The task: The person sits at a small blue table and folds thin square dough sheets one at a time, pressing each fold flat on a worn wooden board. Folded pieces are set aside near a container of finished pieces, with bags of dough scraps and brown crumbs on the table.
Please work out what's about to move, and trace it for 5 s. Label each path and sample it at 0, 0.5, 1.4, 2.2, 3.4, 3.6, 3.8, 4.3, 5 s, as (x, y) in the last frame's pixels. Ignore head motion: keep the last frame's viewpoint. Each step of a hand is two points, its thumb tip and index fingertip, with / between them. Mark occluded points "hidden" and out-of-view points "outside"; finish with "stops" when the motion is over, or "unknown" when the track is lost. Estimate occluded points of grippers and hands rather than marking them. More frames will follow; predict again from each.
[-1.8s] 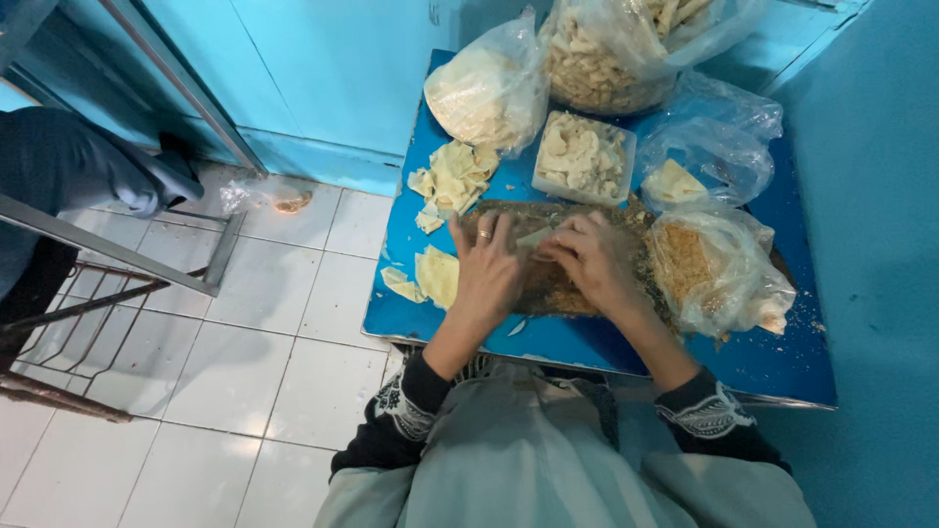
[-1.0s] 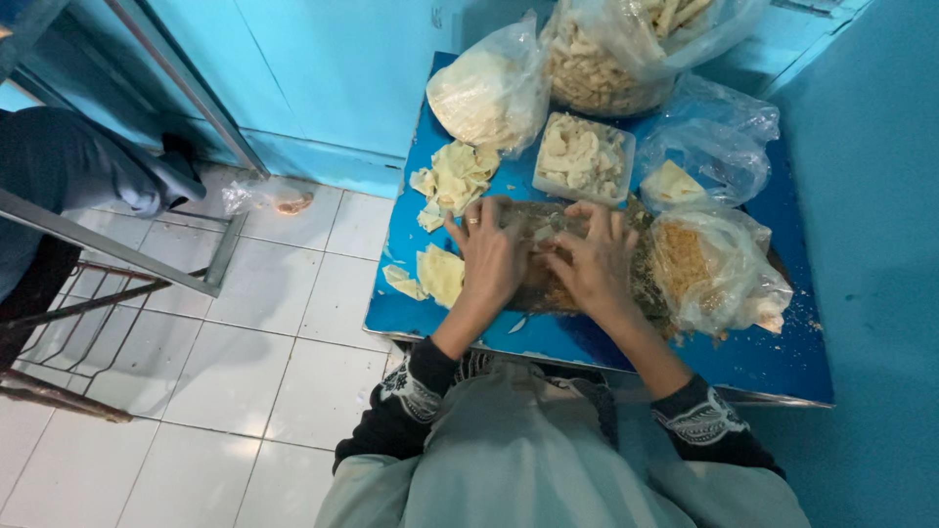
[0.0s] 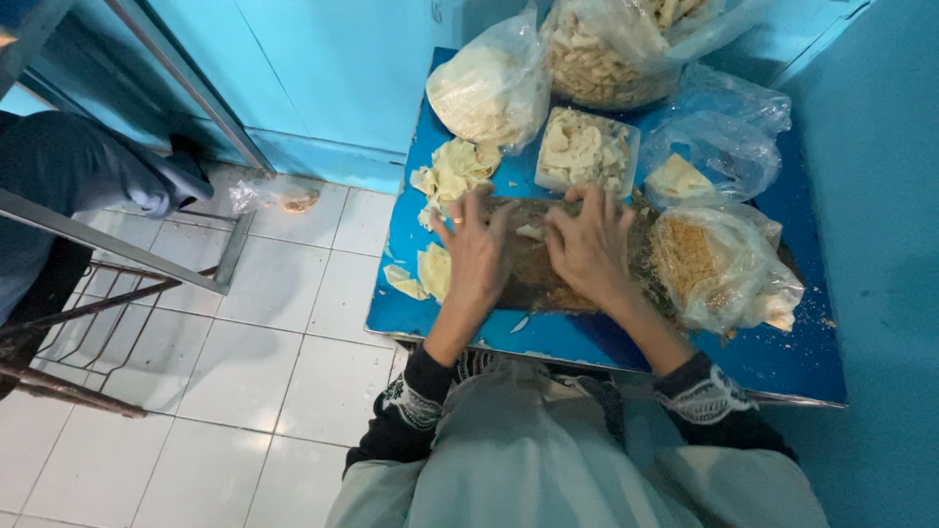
small rolled dough piece: (531, 232) (539, 226) (523, 296) (528, 267) stops
wooden-handled knife: (789, 260) (789, 260) (789, 260) (789, 260) (597, 305) (584, 317) (583, 321) (561, 311) (743, 317)
left hand: (502, 234)/(514, 204) (494, 243)/(490, 234) (536, 310)/(543, 290) (516, 273)/(516, 263) (526, 279)/(522, 270) (526, 280)/(523, 274) (525, 283)/(522, 274) (526, 283)/(523, 272) (531, 274)/(527, 262)
right hand: (550, 231)/(554, 224) (550, 235)/(556, 223) (548, 301)/(538, 289) (797, 269)/(806, 241) (631, 357)/(637, 318) (610, 366)/(610, 329) (606, 372)/(607, 333) (582, 366)/(582, 329) (750, 354)/(768, 318)

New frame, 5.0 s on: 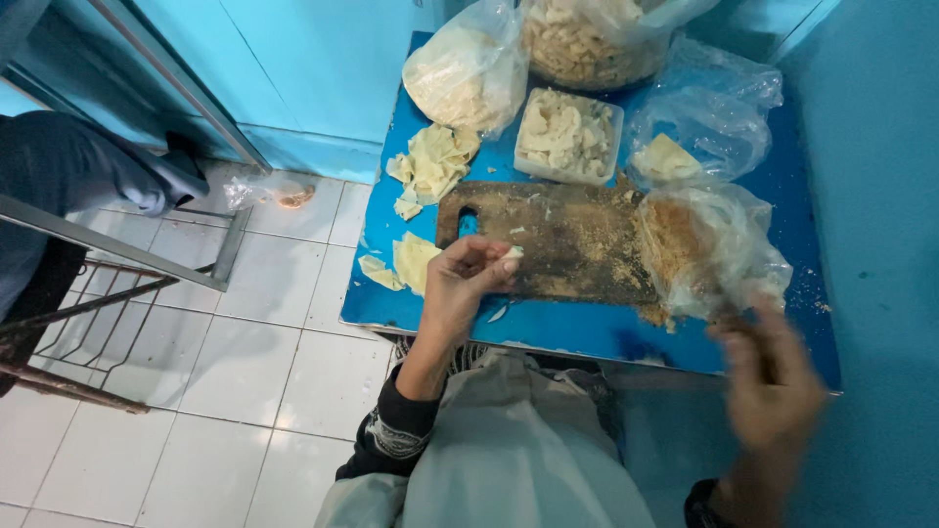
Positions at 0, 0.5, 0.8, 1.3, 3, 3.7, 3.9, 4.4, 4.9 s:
small rolled dough piece: (512, 255) (534, 258) (536, 263) (548, 261) hidden hidden hidden hidden hidden
wooden-handled knife: (722, 301) (775, 257) (777, 247) (777, 261) stops
thin square dough sheet: (414, 261) (414, 261) (414, 261) (414, 261) (423, 261) (428, 260) (458, 274) (474, 280) (587, 293)
torn dough scrap: (379, 273) (379, 273) (379, 273) (379, 273) (391, 257) (379, 266) stops
left hand: (509, 261)/(505, 249) (522, 264)/(525, 238) (524, 271)/(528, 248) (540, 270)/(538, 236) (402, 258)/(392, 236) (418, 268)/(401, 231) (442, 280)/(417, 226) (437, 270)/(441, 237) (439, 256)/(442, 224)
right hand: (733, 340)/(752, 301) (779, 281)/(796, 243) (782, 261)/(812, 225) (799, 254)/(838, 220) outside (425, 266)/(426, 209) (464, 271)/(463, 229) (481, 282)/(479, 249) (615, 299)/(599, 273)

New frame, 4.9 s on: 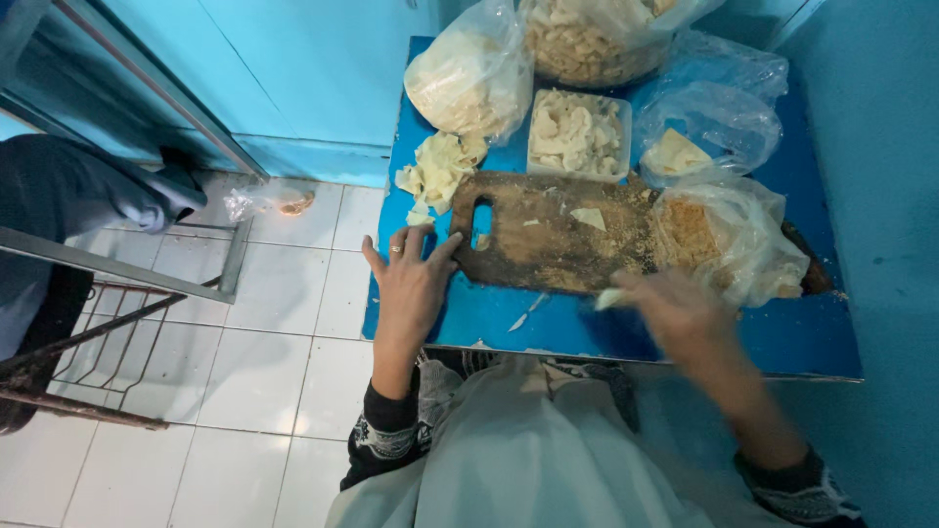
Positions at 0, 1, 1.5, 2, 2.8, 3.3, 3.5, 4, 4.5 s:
thin square dough sheet: (610, 298) (528, 264) (533, 256) (475, 258) (480, 278) (467, 268) (475, 268) (538, 273) (541, 265)
thin square dough sheet: hidden hidden hidden hidden (577, 233) (540, 259) (540, 259) hidden hidden
thin square dough sheet: hidden hidden hidden (550, 231) (524, 247) (524, 247) (524, 247) hidden hidden
left hand: (456, 267)/(456, 235) (512, 262)/(512, 264) (532, 275)/(525, 259) (459, 263)/(459, 261) (450, 274)/(451, 269) (441, 274)/(440, 269) (453, 279)/(448, 272) (523, 294)/(514, 280) (525, 296)/(531, 271)
right hand: (638, 301)/(621, 277) (551, 266)/(561, 235) (554, 274)/(548, 263) (558, 251)/(559, 238) (590, 228)/(586, 224) (542, 292)/(537, 268) (575, 264)/(570, 235) (554, 274)/(558, 226) (596, 219)/(590, 179)

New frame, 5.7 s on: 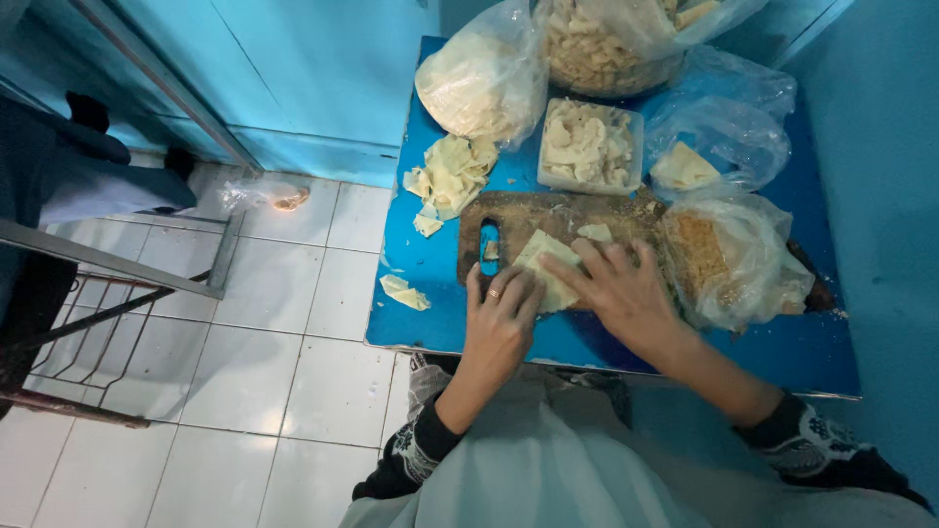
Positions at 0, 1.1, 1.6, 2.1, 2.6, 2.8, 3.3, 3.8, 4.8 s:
left hand: (528, 308)/(540, 281) (503, 292)/(499, 279) (514, 297)/(501, 284) (519, 295)/(513, 290) (525, 295)/(531, 280) (530, 292)/(531, 278) (521, 306)/(525, 288) (532, 288)/(523, 281) (529, 281)/(529, 272)
right hand: (574, 299)/(541, 253) (713, 270)/(698, 215) (637, 256)/(653, 220) (586, 291)/(570, 267) (585, 293)/(576, 277) (571, 291)/(575, 270) (555, 305)/(557, 286) (555, 289)/(567, 279) (551, 280)/(553, 268)

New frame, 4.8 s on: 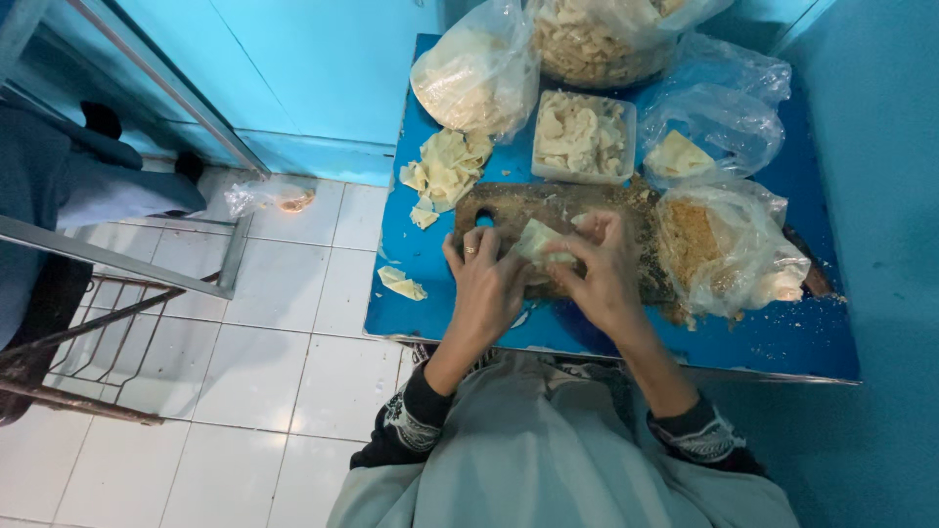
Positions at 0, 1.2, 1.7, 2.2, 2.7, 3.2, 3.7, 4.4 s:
thin square dough sheet: (541, 246) (535, 233) (576, 220) hidden hidden hidden hidden hidden
left hand: (524, 271)/(523, 262) (519, 283)/(515, 269) (519, 285)/(513, 280) (512, 281)/(501, 269) (512, 276)/(504, 276) (514, 276)/(504, 273) (526, 270)/(518, 265) (527, 267)/(521, 261)
right hand: (545, 269)/(548, 257) (537, 214)/(557, 203) (584, 221)/(588, 214) unknown

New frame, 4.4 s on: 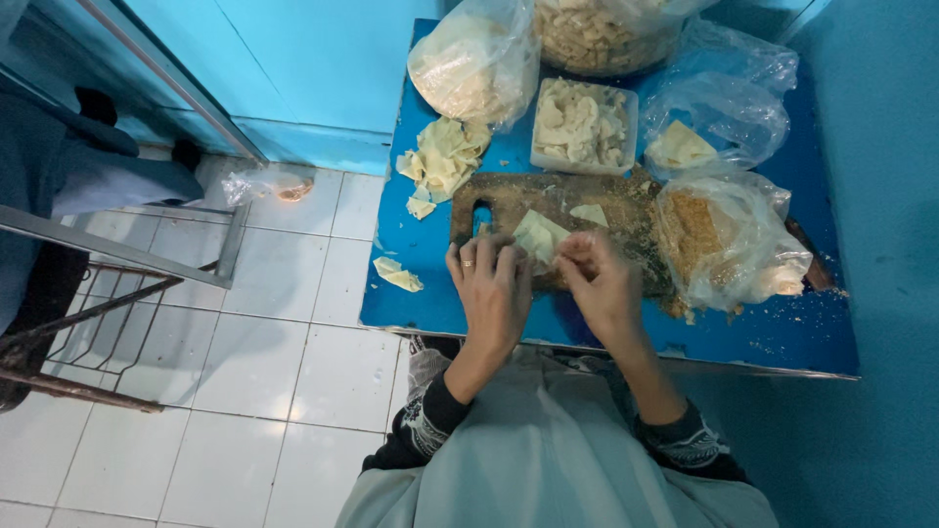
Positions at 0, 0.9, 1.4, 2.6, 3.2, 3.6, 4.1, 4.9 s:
thin square dough sheet: (540, 239) (537, 233) (535, 230) (533, 227) (539, 220) (557, 211) (532, 248) (504, 248)
left hand: (524, 260)/(518, 254) (527, 256)/(517, 249) (523, 253)/(520, 243) (516, 245)/(521, 220) (513, 255)/(490, 237) (526, 257)/(504, 226) (530, 255)/(533, 240) (502, 254)/(499, 238)
right hand: (559, 257)/(569, 242) (547, 256)/(553, 244) (542, 253)/(546, 238) (544, 239)/(550, 228) (540, 209)/(561, 201) (572, 222)/(575, 208) (548, 263)/(556, 234) (685, 257)/(694, 238)

